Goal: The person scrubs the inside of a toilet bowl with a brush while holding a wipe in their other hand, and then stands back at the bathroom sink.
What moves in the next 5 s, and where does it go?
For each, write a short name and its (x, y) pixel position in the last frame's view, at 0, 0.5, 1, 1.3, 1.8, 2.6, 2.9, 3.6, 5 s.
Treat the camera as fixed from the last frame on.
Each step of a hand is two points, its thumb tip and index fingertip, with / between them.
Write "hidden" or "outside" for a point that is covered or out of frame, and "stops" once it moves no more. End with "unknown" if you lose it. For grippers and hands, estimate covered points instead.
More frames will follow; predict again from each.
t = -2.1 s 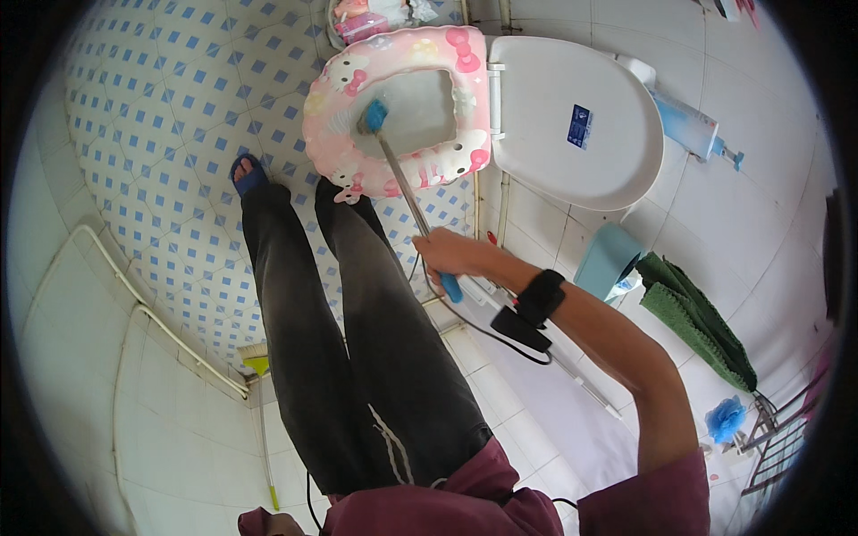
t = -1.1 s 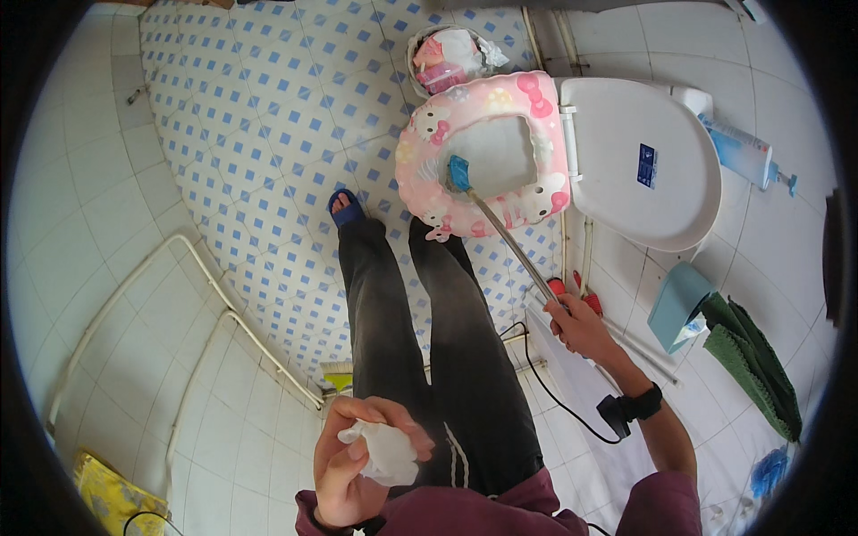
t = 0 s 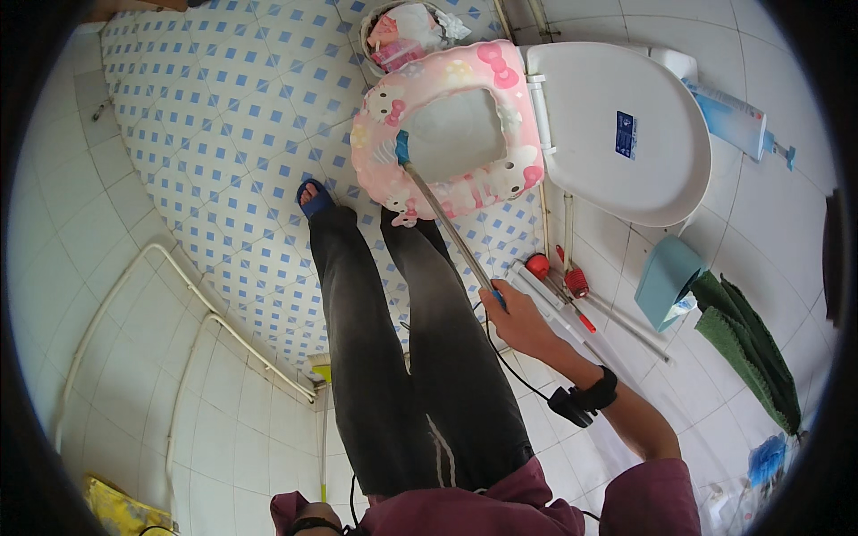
long-handled blue toilet brush: (453, 230) (443, 231) (443, 231) (446, 227) (474, 221) (467, 239) (468, 250) (431, 251) (498, 218)
right hand: (485, 293)/(492, 289) (460, 282)/(471, 293) (446, 292)/(462, 301) (454, 290)/(468, 298) (498, 289)/(509, 285) (501, 315)/(503, 304) (499, 322)/(504, 313) (429, 291)/(451, 313) (500, 218)/(509, 227)

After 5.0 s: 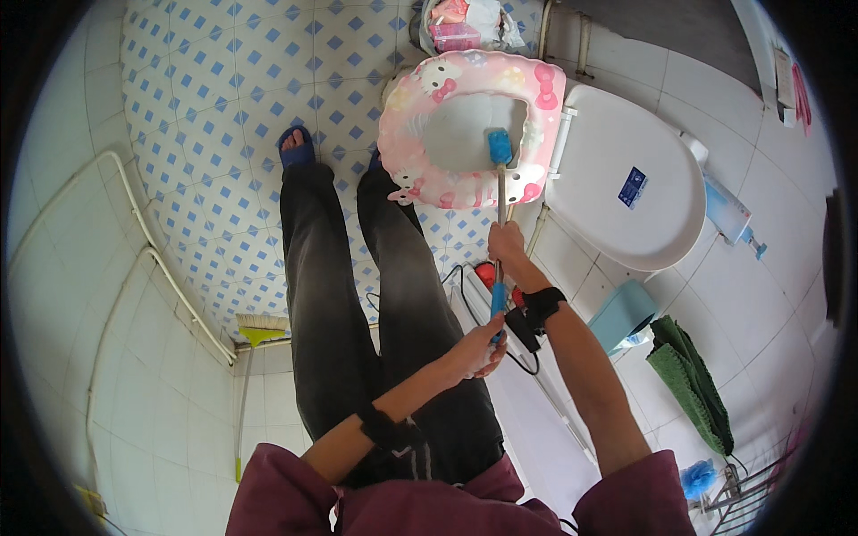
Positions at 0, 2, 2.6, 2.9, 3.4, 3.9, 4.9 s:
long-handled blue toilet brush: (501, 222) (422, 178) (458, 198) (496, 203) (520, 189) (482, 198) (473, 228)
crumpled white wipe: hidden hidden (386, 325) (416, 329) (468, 336) (520, 340) (466, 353)
left hand: (499, 313)/(501, 344) (366, 206)/(351, 221) (404, 277)/(408, 293) (477, 312)/(479, 316) (538, 309)/(539, 308) (525, 301)/(537, 322) (471, 301)/(488, 333)
right hand: (493, 223)/(497, 233) (427, 168)/(421, 172) (455, 191)/(457, 200) (491, 206)/(499, 209) (518, 199)/(522, 202) (475, 214)/(480, 204) (453, 209)/(458, 214)

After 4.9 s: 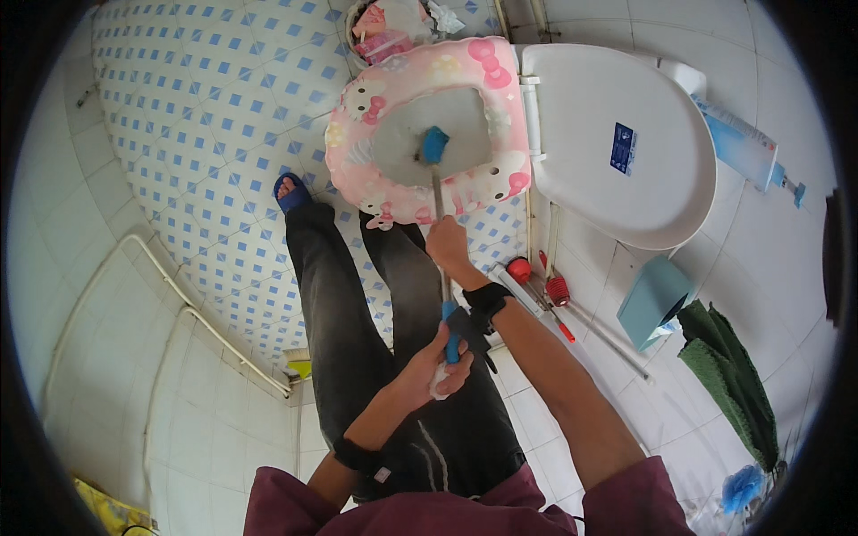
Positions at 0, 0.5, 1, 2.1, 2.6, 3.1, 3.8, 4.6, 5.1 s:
long-handled blue toilet brush: (442, 244) (486, 224) (446, 218) (395, 259) (395, 258) (395, 260) (410, 245) (422, 247) (415, 260)
crumpled white wipe: (438, 382) (502, 366) (456, 363) (414, 409) (414, 409) (420, 413) (436, 390) (440, 387) (440, 405)
left hand: (441, 326)/(462, 358) (505, 311)/(510, 351) (450, 304)/(460, 345) (402, 346)/(424, 373) (399, 342)/(423, 372) (405, 342)/(432, 372) (420, 318)/(448, 345) (427, 316)/(454, 344) (429, 334)/(457, 363)
right hand: (429, 225)/(437, 228) (482, 214)/(490, 211) (440, 187)/(444, 196) (384, 225)/(392, 230) (376, 224)/(386, 228) (377, 240)/(380, 244) (388, 218)/(391, 226) (395, 215)/(401, 225) (388, 219)/(392, 230)

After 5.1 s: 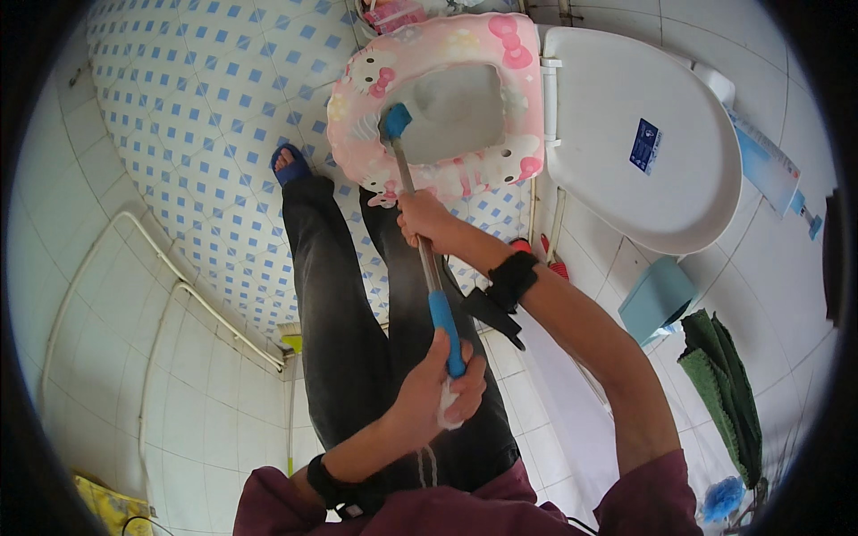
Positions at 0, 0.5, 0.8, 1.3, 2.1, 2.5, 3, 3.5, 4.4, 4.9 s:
long-handled blue toilet brush: (425, 245) (459, 248) (469, 253) (465, 252) (434, 232) (442, 239) (434, 256) (444, 228) (437, 209) (443, 203)
crumpled white wipe: (448, 406) (475, 399) (478, 406) (460, 409) (456, 382) (464, 394) (455, 413) (463, 385) (443, 366) (429, 360)
left hand: (439, 329)/(468, 363) (482, 328)/(505, 358) (490, 337)/(506, 371) (474, 339)/(497, 370) (458, 319)/(477, 347) (465, 320)/(491, 348) (452, 343)/(479, 368) (457, 311)/(487, 327) (442, 302)/(463, 327) (438, 294)/(451, 323)
right hand: (396, 197)/(399, 210) (437, 197)/(435, 211) (456, 204)/(450, 219) (452, 194)/(444, 209) (418, 186)/(422, 199) (411, 203)/(420, 214) (405, 219)/(409, 224) (411, 186)/(422, 196) (423, 160)/(426, 172) (438, 148)/(430, 163)

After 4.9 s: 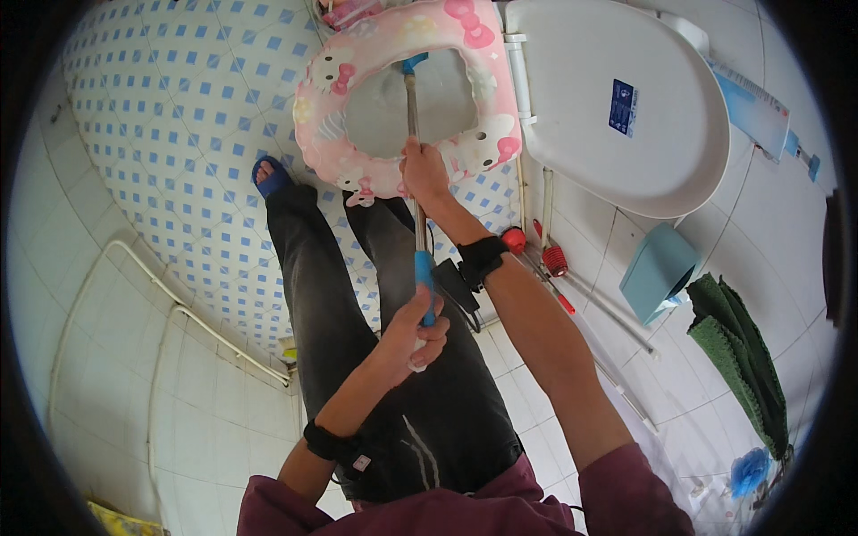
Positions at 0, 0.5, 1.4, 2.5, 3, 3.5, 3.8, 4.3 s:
long-handled blue toilet brush: (418, 190) (424, 192) (365, 164) (317, 152) (323, 158) (333, 151) (351, 185) (348, 255)
left hand: (419, 284)/(437, 313) (422, 278)/(433, 310) (325, 245)/(331, 286) (252, 216)/(258, 255) (262, 229)/(274, 263) (271, 209)/(272, 251) (297, 249)/(299, 294) (327, 399)/(329, 428)
right hand: (410, 137)/(406, 154) (422, 138)/(414, 154) (397, 106)/(384, 119) (343, 113)/(340, 115) (353, 108)/(344, 125) (372, 112)/(364, 115) (395, 141)/(382, 159) (719, 253)/(696, 245)

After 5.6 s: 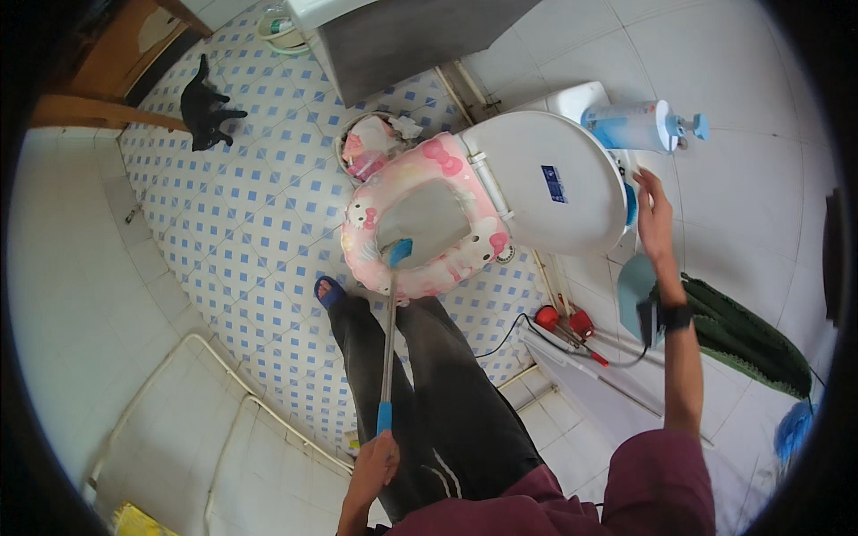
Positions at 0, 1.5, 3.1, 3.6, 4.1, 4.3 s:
long-handled blue toilet brush: (390, 342) (412, 357) (399, 365) stops
left hand: (385, 431)/(389, 457) (443, 454)/(445, 458) (418, 461)/(422, 465) stops
right hand: (639, 193)/(637, 175) (414, 404)/(414, 405) (395, 410)/(397, 411) stops

